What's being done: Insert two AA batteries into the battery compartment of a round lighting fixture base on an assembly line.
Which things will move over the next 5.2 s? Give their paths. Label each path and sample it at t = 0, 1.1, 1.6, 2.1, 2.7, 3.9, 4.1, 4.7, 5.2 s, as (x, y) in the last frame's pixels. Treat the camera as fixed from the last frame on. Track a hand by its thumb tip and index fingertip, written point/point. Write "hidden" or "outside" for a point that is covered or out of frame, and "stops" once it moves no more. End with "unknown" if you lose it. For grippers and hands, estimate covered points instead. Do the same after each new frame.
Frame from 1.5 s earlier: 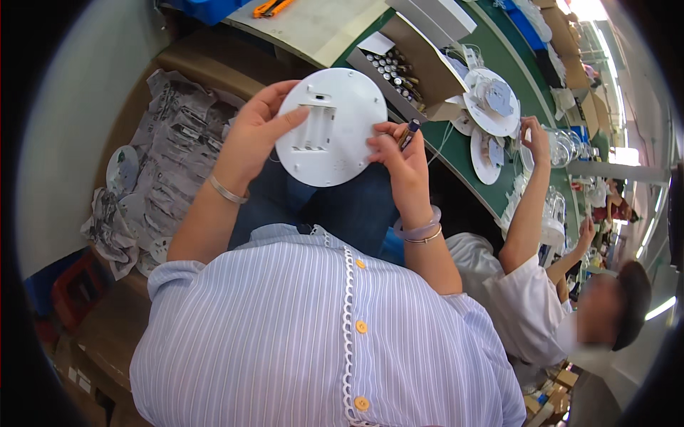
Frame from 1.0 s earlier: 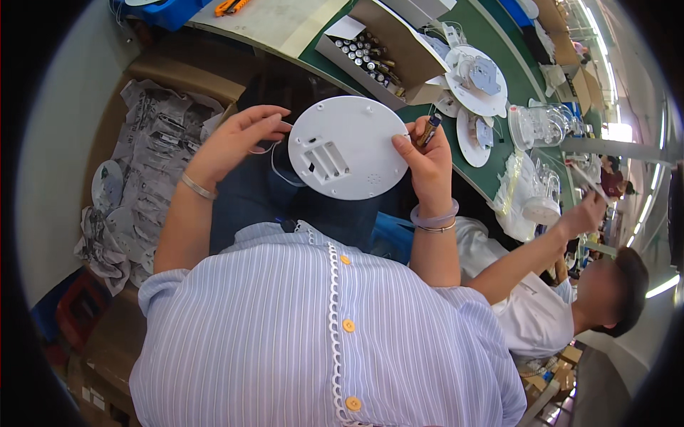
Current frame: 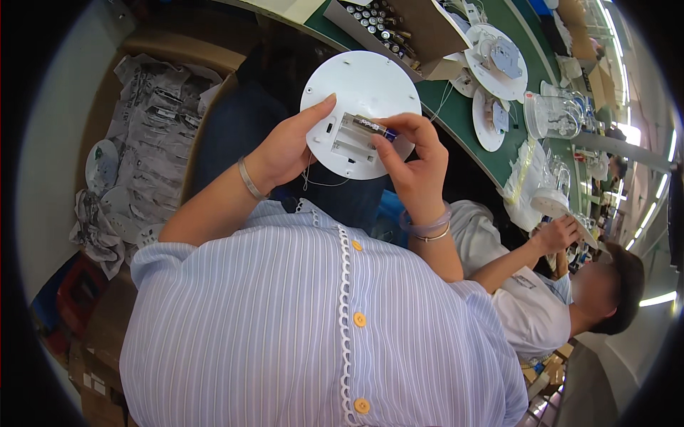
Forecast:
round white lamp base: (360, 114) (344, 100) (308, 76) (315, 75) (323, 74) (338, 88) (321, 72) (301, 69) (314, 74)
gold and blue AA battery: (374, 128) (342, 117) (310, 94) (317, 90) (326, 87) (333, 101) (315, 87) (303, 78) (316, 83)
gold and blue AA battery: hidden hidden hidden hidden (343, 95) (334, 116) (317, 100) (304, 91) (316, 97)
gold and blue AA battery: hidden hidden hidden hidden hidden hidden hidden (401, 20) (331, 109)
left hand: (327, 97)/(350, 99) (305, 105)/(324, 104) (260, 88)/(285, 73) unknown
right hand: (378, 140)/(389, 123) (363, 117)/(386, 93) (383, 69)/(411, 47) (396, 49)/(403, 41) (343, 110)/(347, 82) (371, 114)/(359, 103) (392, 86)/(397, 62) (398, 22)/(402, 20) (337, 117)/(344, 82)

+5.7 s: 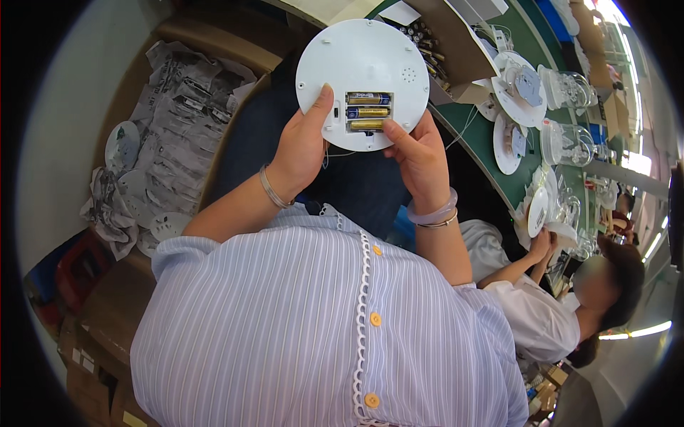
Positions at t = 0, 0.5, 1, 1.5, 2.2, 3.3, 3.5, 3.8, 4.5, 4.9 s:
round white lamp base: (362, 85) (360, 81) (367, 52) outside (202, 182) (340, 34) (438, 131) (442, 139) (538, 134) (540, 135)
gold and blue AA battery: (368, 98) (364, 98) (358, 57) outside (102, 233) (305, 80) hidden hidden hidden hidden
gold and blue AA battery: (368, 112) (363, 111) (360, 74) (244, 14) (140, 196) (316, 91) hidden hidden hidden hidden
gold and blue AA battery: (367, 125) (361, 123) (362, 90) (250, 29) (174, 168) (326, 101) hidden hidden hidden hidden
left hand: (322, 86)/(345, 81) (316, 87)/(341, 79) (295, 53)/(338, 45) (185, 42)/outside (149, 330)/(73, 321) (244, 144)/(207, 71) (364, 147)/(377, 104) (404, 189)/(420, 170) (299, 104)/(293, 57) (274, 87)/(263, 48)
right hand: (388, 121)/(393, 103) (378, 119)/(390, 100) (345, 167)/(362, 86) (351, 182)/(337, 186) (364, 193)/(333, 163) (384, 163)/(383, 124) (471, 181)/(436, 132) (495, 181)/(478, 148) (540, 146)/(537, 136) (543, 151)/(537, 146)

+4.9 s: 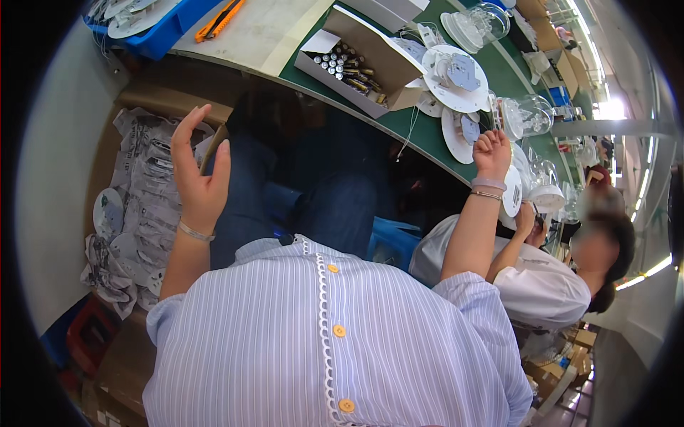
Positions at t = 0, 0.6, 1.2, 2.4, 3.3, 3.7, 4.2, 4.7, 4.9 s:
round white lamp base: hidden hidden hidden hidden (129, 175) (262, 143) (280, 138) (309, 136) (312, 136)
gold and blue AA battery: hidden hidden hidden hidden hidden hidden (368, 61) (327, 137) (317, 146)
gold and blue AA battery: hidden hidden hidden hidden hidden hidden (384, 64) (350, 137) (358, 142)
left hand: (221, 142)/(202, 111) (211, 148)/(191, 118) (206, 145)/(187, 116) (132, 247)/(120, 241) (108, 183)/(105, 180) (215, 143)/(230, 135) (235, 138)/(255, 130) (264, 135)/(287, 125) (265, 137)/(287, 125)
right hand: (500, 130)/(494, 127) (505, 131)/(512, 131) (484, 133)/(506, 127) (373, 77)/(381, 61) (374, 82)/(382, 73) (362, 80)/(366, 62) (363, 65)/(372, 61) (330, 145)/(339, 133) (322, 147)/(334, 141)

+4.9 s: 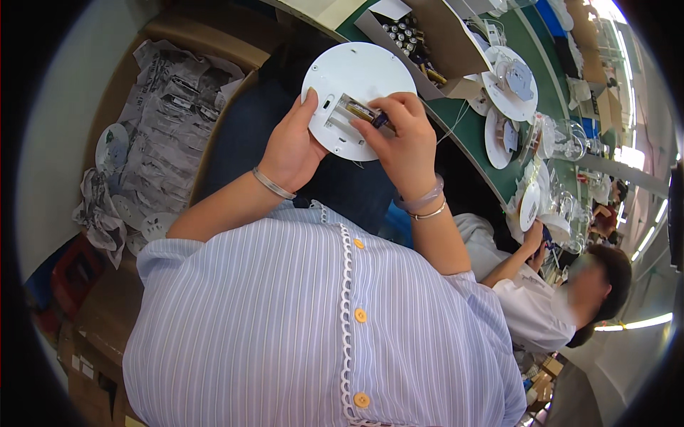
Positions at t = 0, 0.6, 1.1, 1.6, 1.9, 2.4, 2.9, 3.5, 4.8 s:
round white lamp base: (359, 101) (376, 111) (358, 123) (358, 121) (360, 124) (357, 114) (357, 116) (361, 119) (366, 119)
gold and blue AA battery: (364, 113) (376, 123) (359, 139) (358, 137) (357, 139) (359, 127) (355, 130) (361, 128) (368, 136)
gold and blue AA battery: (409, 120) (428, 138) (409, 148) (397, 143) (397, 143) (413, 138) (357, 143) (361, 141) (370, 148)
left hand: (308, 90)/(333, 84) (343, 119)/(348, 100) (335, 116)/(340, 109) (340, 120)/(342, 111) (343, 123)/(345, 113) (333, 108)/(338, 102) (343, 124)/(346, 109) (344, 146)/(345, 112) (357, 157)/(354, 118)
right hand: (370, 116)/(383, 113) (395, 130)/(408, 110) (374, 143)/(399, 119) (367, 141)/(398, 121) (369, 141)/(401, 126) (396, 144)/(408, 131) (357, 158)/(362, 135) (377, 389)/(362, 345) (378, 156)/(395, 119)

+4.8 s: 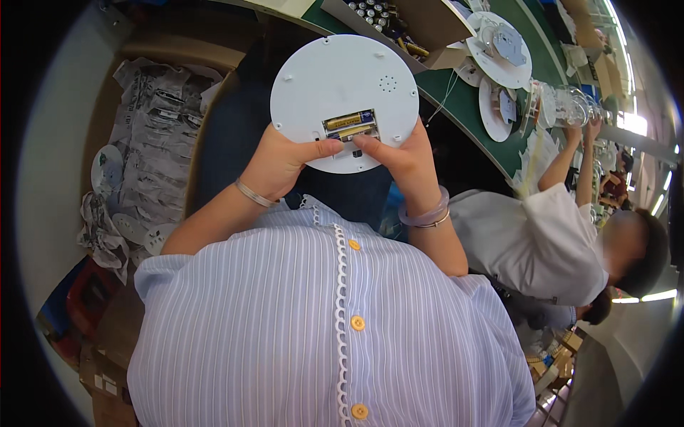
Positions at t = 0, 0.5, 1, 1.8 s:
round white lamp base: (344, 104) (331, 93) (308, 73) (318, 74)
gold and blue AA battery: (348, 121) (333, 107) (315, 79) (328, 85)
gold and blue AA battery: (352, 133) (338, 119) (321, 91) (334, 98)
gold and blue AA battery: hidden hidden (401, 30) (340, 111)
left hand: (338, 145)/(332, 104) (325, 125)/(320, 90) (280, 85)/(290, 72) (294, 90)/(299, 71)
right hand: (360, 141)/(376, 100) (408, 93)/(429, 66) (400, 34)/(407, 20) (363, 92)/(363, 78)

